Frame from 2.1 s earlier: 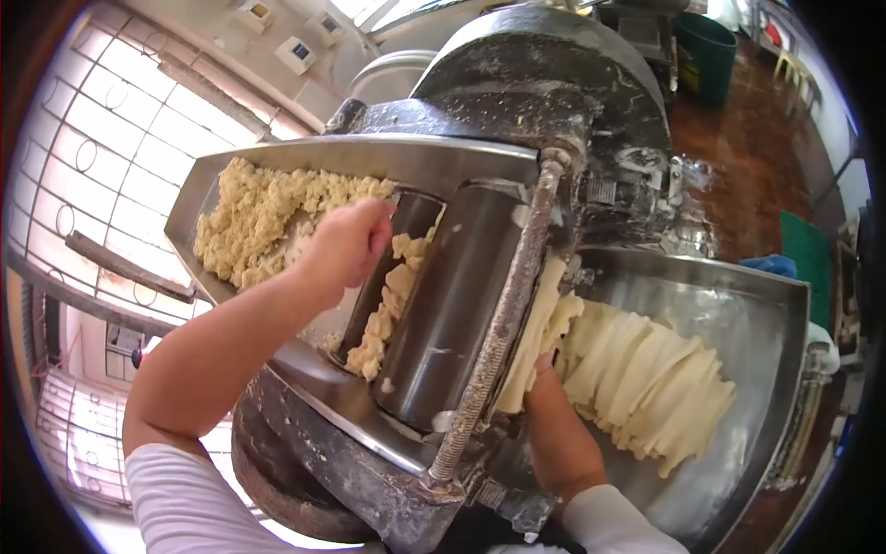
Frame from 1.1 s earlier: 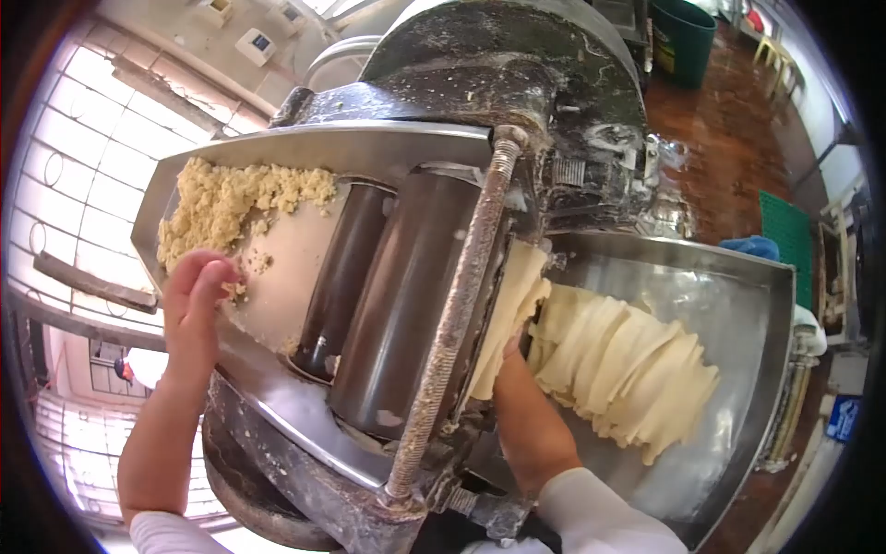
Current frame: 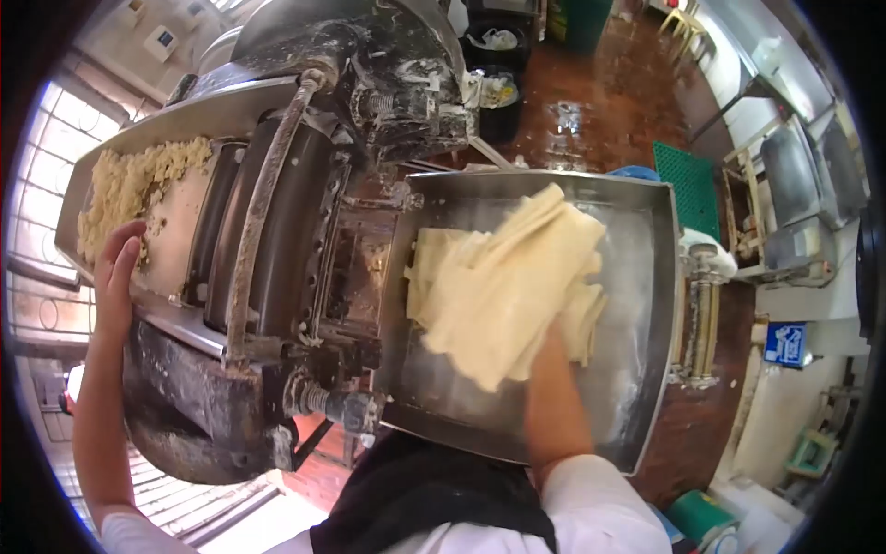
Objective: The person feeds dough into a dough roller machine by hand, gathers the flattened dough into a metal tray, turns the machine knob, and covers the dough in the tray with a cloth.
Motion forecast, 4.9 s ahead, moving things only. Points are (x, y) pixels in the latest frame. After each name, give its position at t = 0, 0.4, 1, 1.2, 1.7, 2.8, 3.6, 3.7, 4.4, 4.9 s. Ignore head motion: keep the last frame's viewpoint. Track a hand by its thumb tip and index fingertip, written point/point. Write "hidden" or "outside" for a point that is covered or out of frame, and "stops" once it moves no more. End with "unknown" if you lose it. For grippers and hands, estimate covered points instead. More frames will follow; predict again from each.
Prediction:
crumbly yellow dough: (127, 183) (127, 183) (127, 183) (127, 183) (129, 186) (149, 196) (148, 201) (151, 201) (146, 199) (143, 199)
flattened dough sheets: (509, 288) (534, 316) (497, 337) (489, 335) stops
left hand: (130, 242)/(138, 228) (132, 242)/(140, 228) (138, 247)/(141, 237) (80, 288)/(89, 272) (59, 198)/(71, 191) (95, 159)/(107, 169) (101, 218)/(108, 227) (99, 198)/(105, 205) (105, 184)/(110, 195) (109, 247)/(113, 240)
right hand: (552, 259)/(526, 254) (630, 314)/(607, 308) (628, 315)/(635, 305) (602, 324)/(621, 308) (78, 239)/(111, 196) (137, 174)/(177, 142) unknown

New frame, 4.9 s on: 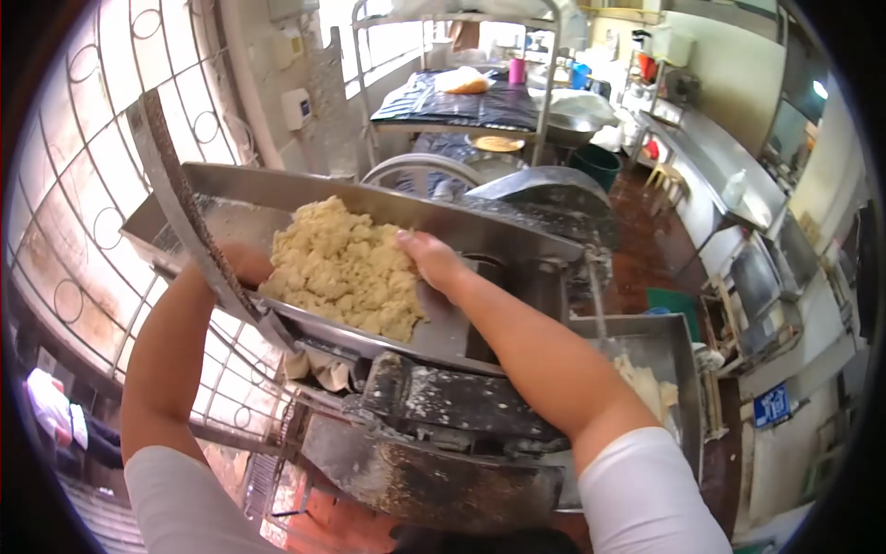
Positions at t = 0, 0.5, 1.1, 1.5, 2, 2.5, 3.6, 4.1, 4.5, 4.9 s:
crumbly yellow dough: (343, 266) (347, 265) (347, 265) (347, 265) (363, 277) (455, 305) (418, 303) (495, 305) (446, 308) (459, 274)
left hand: (249, 291)/(255, 287) (136, 177)/(138, 170) (368, 97)/(357, 112) (317, 170)/(296, 186) (374, 221)/(333, 232) (475, 244)/(431, 253) (397, 229)/(337, 217) (529, 258)/(497, 257) (462, 274)/(457, 275) (539, 268)/(516, 279)
right hand: (402, 232)/(398, 239) (418, 247)/(415, 234) (785, 484)/(784, 475) (781, 443)/(767, 437) (593, 368)/(576, 369) (521, 330)/(494, 337) (537, 328)/(520, 328) (538, 335)/(518, 334) (542, 330)/(520, 328) (544, 326)/(521, 322)

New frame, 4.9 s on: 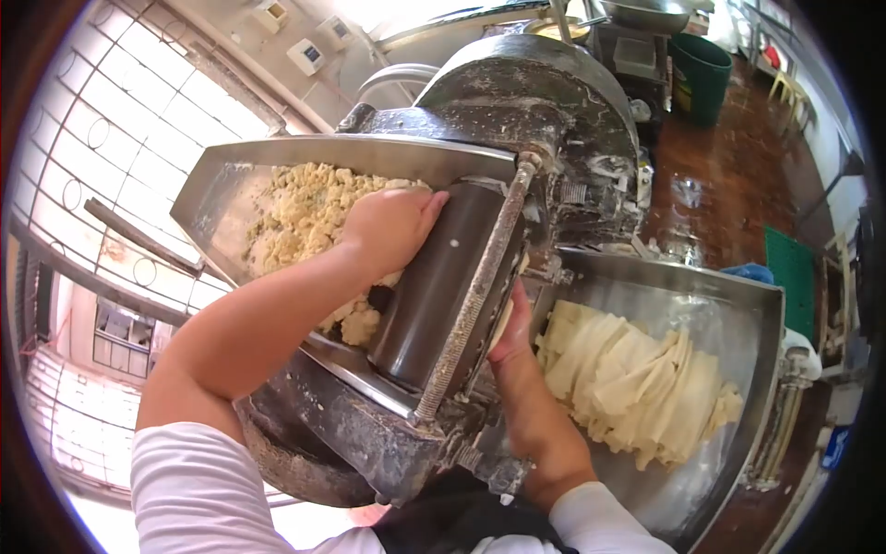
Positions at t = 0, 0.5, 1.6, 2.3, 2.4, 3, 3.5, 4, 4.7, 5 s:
crumbly yellow dough: (318, 222) (314, 253) (389, 215) (407, 235) (387, 253) (332, 222) (373, 234) (388, 250) (334, 278) (336, 212)
flattened dough sheets: (637, 382) (637, 382) (637, 382) (516, 324) (520, 324) (513, 309) (521, 315) (575, 339) (635, 387) (635, 387)
left hand: (443, 199)/(423, 214) (314, 144)/(308, 154) (431, 209)/(416, 241) (398, 174)/(386, 185) (418, 185)/(408, 198) (435, 185)/(430, 195) (355, 252)/(340, 285) (303, 182)/(305, 194) (366, 199)/(362, 214) (405, 223)/(391, 249)
right hand: (516, 274)/(480, 265) (516, 276)/(482, 268) (516, 288)/(481, 280) (551, 292)/(518, 275) (556, 294)/(521, 277) (530, 281)/(496, 262) (560, 293)/(527, 269) (645, 330)/(614, 294) (484, 285)/(453, 290) (500, 248)/(453, 244)

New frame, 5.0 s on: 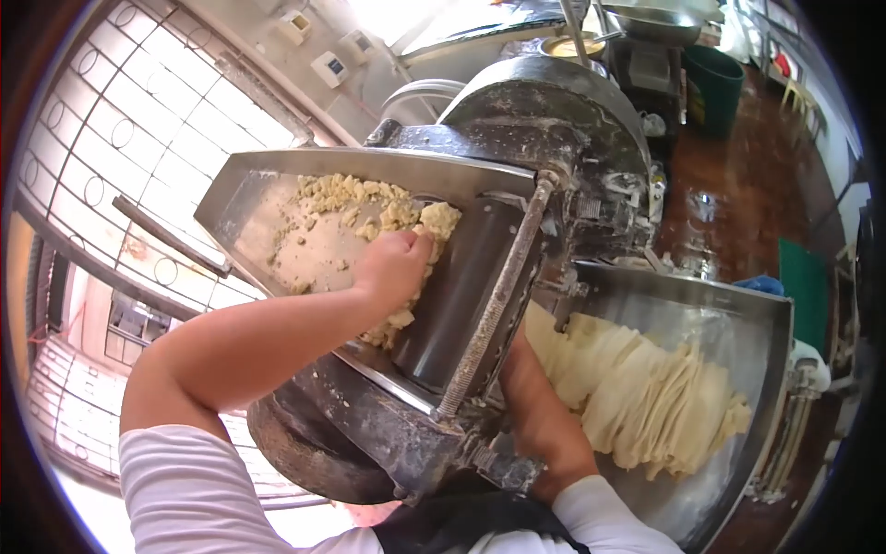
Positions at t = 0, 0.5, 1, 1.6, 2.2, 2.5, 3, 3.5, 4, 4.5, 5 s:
crumbly yellow dough: (377, 222) (404, 248) (408, 256) (411, 260) (417, 269) (418, 268) (429, 264) hidden hidden hidden hidden
flattened dough sheets: (644, 395) (644, 395) (564, 353) (644, 395) (644, 395) (644, 395) (644, 395) (611, 376) (635, 393) (637, 396) (639, 401)
left hand: (431, 235)/(416, 259) (314, 166)/(311, 164) (405, 178)/(407, 189) (356, 235)/(340, 271) (419, 199)/(416, 204) (364, 225)/(362, 230) (411, 222)/(408, 244) (156, 301)/(162, 315) (383, 514)/(377, 516) (433, 500)/(429, 497) (446, 498)/(448, 499)
right hand: (519, 260)/(475, 255) (555, 291)/(513, 280) (610, 330)/(576, 314) (574, 353)/(556, 353) (526, 277)/(490, 272) (530, 277)/(490, 273) (528, 274)/(487, 273) (567, 324)/(546, 316) (657, 392)/(645, 384) (663, 411)/(671, 407) (645, 455)/(663, 439)

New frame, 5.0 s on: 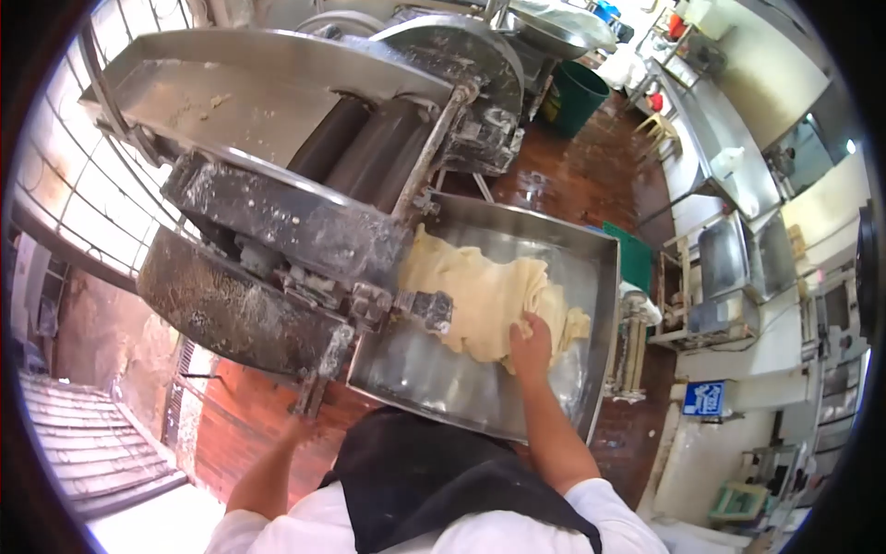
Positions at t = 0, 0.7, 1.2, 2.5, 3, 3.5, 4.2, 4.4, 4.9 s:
left hand: (319, 426)/(319, 429) (418, 367)/(414, 359) (464, 317)/(442, 309) (456, 329)/(434, 299) (444, 333)/(444, 299) (446, 306)/(433, 320) (443, 334)/(439, 281) (432, 340)/(432, 312) (362, 482)/(356, 488)
right hand: (516, 328)/(528, 315) (558, 330)/(554, 328) (508, 132)/(510, 147) (488, 128)/(489, 137) (486, 141)/(500, 129) (511, 131)/(496, 148) (510, 164)/(521, 143) (532, 239)/(533, 229) (568, 464)/(568, 466)

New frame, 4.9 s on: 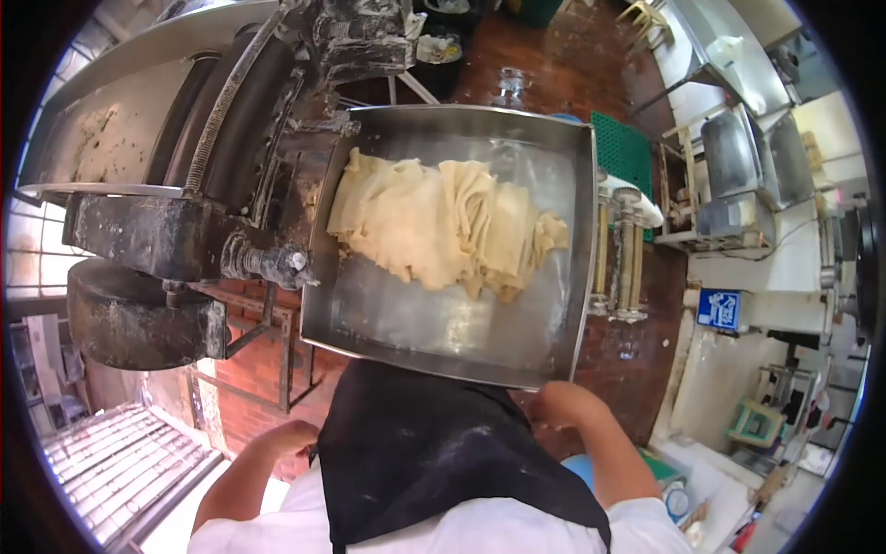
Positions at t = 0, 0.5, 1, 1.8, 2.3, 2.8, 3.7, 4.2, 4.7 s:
left hand: (321, 441)/(319, 448) (353, 413)/(354, 414) (353, 412)/(355, 410) (369, 404)/(375, 400) (380, 399)/(389, 389) (351, 391)/(359, 374) (340, 390)/(340, 388) (350, 400)/(346, 407) (345, 396)/(342, 404)
right hand: (536, 418)/(538, 418) (522, 418)/(520, 409) (515, 412)/(508, 406) (489, 418)/(478, 412) (500, 456)/(489, 445) (523, 437)/(518, 432) (579, 349)/(574, 350) (578, 314)/(570, 317) (582, 317)/(574, 320)

